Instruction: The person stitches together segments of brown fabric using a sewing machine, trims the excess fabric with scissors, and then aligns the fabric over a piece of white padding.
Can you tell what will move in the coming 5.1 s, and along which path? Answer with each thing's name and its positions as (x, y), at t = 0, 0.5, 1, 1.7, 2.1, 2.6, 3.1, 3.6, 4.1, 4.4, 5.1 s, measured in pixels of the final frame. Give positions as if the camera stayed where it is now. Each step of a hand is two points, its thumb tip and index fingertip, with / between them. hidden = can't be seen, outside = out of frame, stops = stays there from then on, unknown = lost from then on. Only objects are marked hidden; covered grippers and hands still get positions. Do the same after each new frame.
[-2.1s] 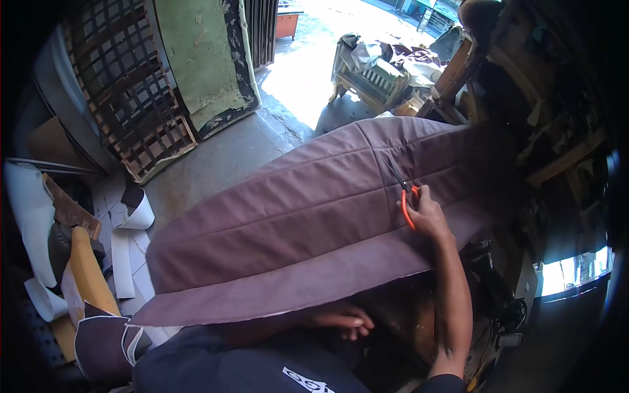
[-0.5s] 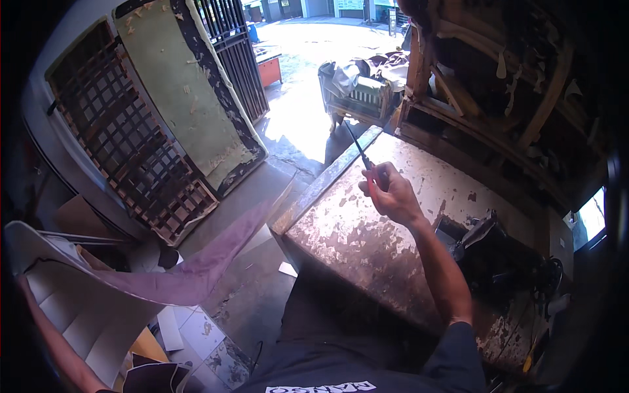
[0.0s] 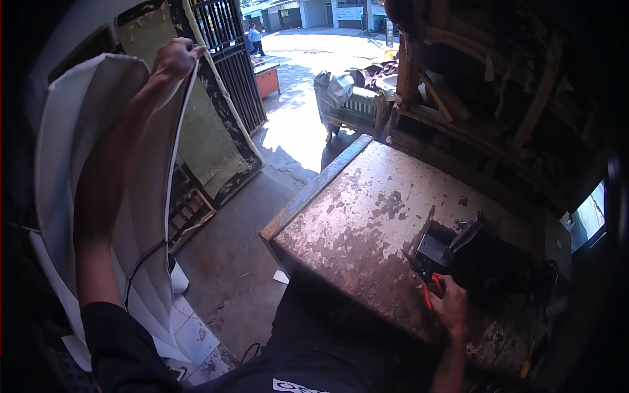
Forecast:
brown padded fabric panel: (128, 211) (324, 245) (332, 247) (325, 252) (339, 257) (340, 261) (347, 266) (337, 285) (343, 281) stops
orange-handled scissors: (426, 278) (455, 303) (458, 307) stops
left hand: (200, 51)/(187, 59) (430, 241)/(426, 236) (418, 272)/(421, 263) (338, 392)/(360, 385) (344, 245)/(356, 223) (367, 249)/(368, 233) (433, 252)/(441, 232) unknown
right hand: (424, 290)/(435, 279) (446, 316)/(457, 309) outside (337, 299)/(350, 270) (347, 309)/(357, 297) (337, 322)/(330, 320) (354, 343)/(349, 342) (344, 380)/(364, 392) (444, 259)/(450, 255) stops

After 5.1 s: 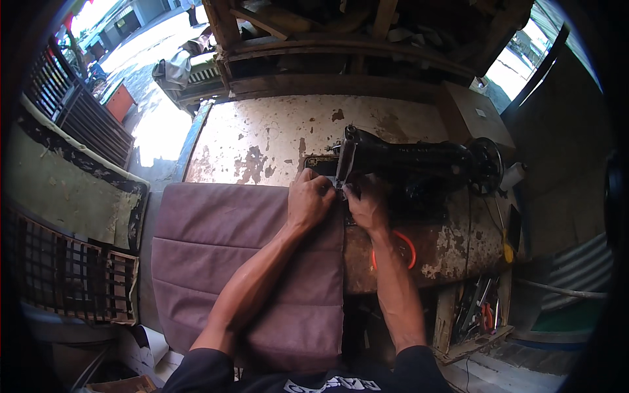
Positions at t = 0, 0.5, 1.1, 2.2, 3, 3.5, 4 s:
left hand: (331, 189)/(326, 184) (334, 188)/(325, 183) (335, 186)/(330, 182) (333, 214)/(334, 198) (333, 221)/(336, 204) stops
right hand: (344, 187)/(348, 180) (341, 185)/(348, 181) (354, 184)/(358, 184) (352, 214)/(357, 214) (421, 198)/(424, 190) (494, 139)/(492, 142) (506, 165)/(499, 162)

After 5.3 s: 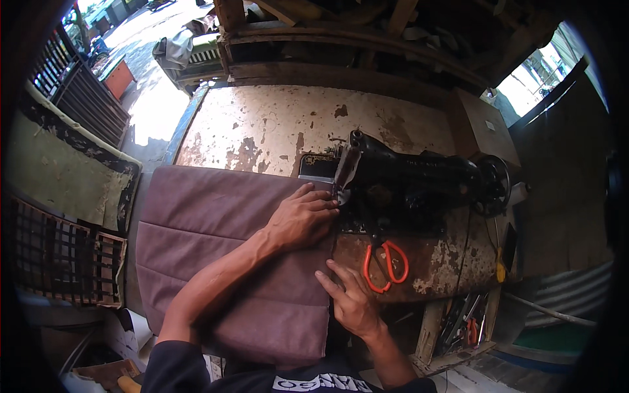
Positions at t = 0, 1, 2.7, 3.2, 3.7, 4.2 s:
brown padded fabric panel: (236, 255) (238, 249) (242, 222) (244, 217) (253, 215) (243, 214)
left hand: (326, 227)/(337, 211) (264, 217)/(265, 186) unknown
right hand: (335, 290)/(320, 273) (337, 282)/(325, 265) (342, 262)/(334, 241) (344, 252)/(335, 232) (377, 196)/(373, 193) (390, 153)/(362, 149)

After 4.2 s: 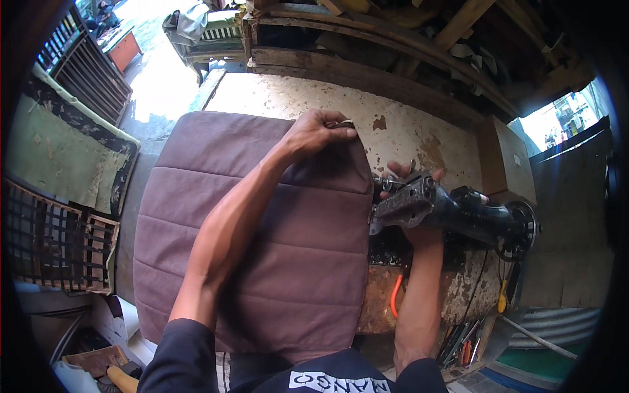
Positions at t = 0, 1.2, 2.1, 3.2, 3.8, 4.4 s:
brown padded fabric panel: (258, 228) (229, 235) (199, 259) (197, 256) (188, 255) (198, 253)
orange-handled scissors: (397, 287) (397, 287) (397, 287) (305, 214) (261, 204) (300, 190)
left hand: (355, 134)/(353, 128) (309, 133)/(310, 136) (238, 142)/(248, 143) (237, 160)/(243, 152) (220, 132)/(227, 131) (248, 160)/(246, 137)
right hand: (430, 183)/(401, 173) (529, 212)/(526, 212) (399, 292)/(417, 269) (287, 238)/(320, 210) (254, 233)/(275, 193) (286, 212)/(313, 181)

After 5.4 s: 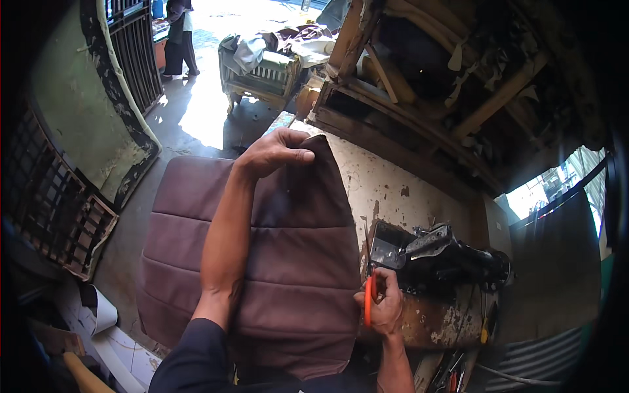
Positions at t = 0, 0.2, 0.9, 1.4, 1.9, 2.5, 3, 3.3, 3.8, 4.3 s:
orange-handled scissors: (371, 270) (366, 257) (364, 248) (363, 248) (361, 253) (377, 239) (356, 169) (378, 159) (402, 166) (346, 240)
left hand: (315, 159)/(317, 158) (316, 158)/(319, 157) (313, 158)/(316, 158) (314, 157)/(317, 157) (314, 158)/(318, 156) (319, 159)/(320, 159) (342, 186)/(347, 175) (351, 185)/(352, 172) (373, 179)/(370, 170) (363, 159)/(358, 157)
right hand: (352, 293)/(373, 273) (348, 285)/(373, 259) (349, 275)/(376, 249) (347, 275)/(373, 250) (346, 275)/(366, 258) (354, 256)/(379, 246) (352, 185)/(371, 178) (382, 178)/(395, 170) (382, 184)/(398, 179) (352, 248)/(326, 251)

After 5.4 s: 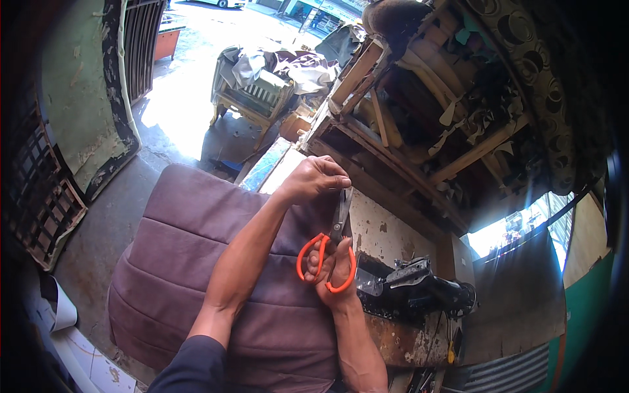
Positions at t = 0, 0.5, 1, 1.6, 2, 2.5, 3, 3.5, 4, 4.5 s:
orange-handled scissors: (335, 236) (373, 249) (349, 264) (331, 246) (333, 250) (336, 250) (332, 245) (356, 247) (350, 240) (347, 262)
left hand: (349, 184)/(346, 182) (336, 181)/(330, 175) (333, 218)/(328, 215) (330, 202)/(327, 200) (328, 214)/(328, 210) (328, 214)/(326, 211) (330, 201)/(329, 201) (333, 216)/(329, 210) (334, 206)/(330, 207) (330, 227)/(331, 221)
right hand: (353, 237)/(315, 247) (384, 254)/(356, 258) (355, 268)/(333, 276) (342, 241)/(318, 254) (344, 246)/(321, 259) (346, 248)/(322, 260) (340, 246)/(318, 257) (341, 249)/(346, 258) (332, 246)/(345, 247) (330, 272)/(350, 269)

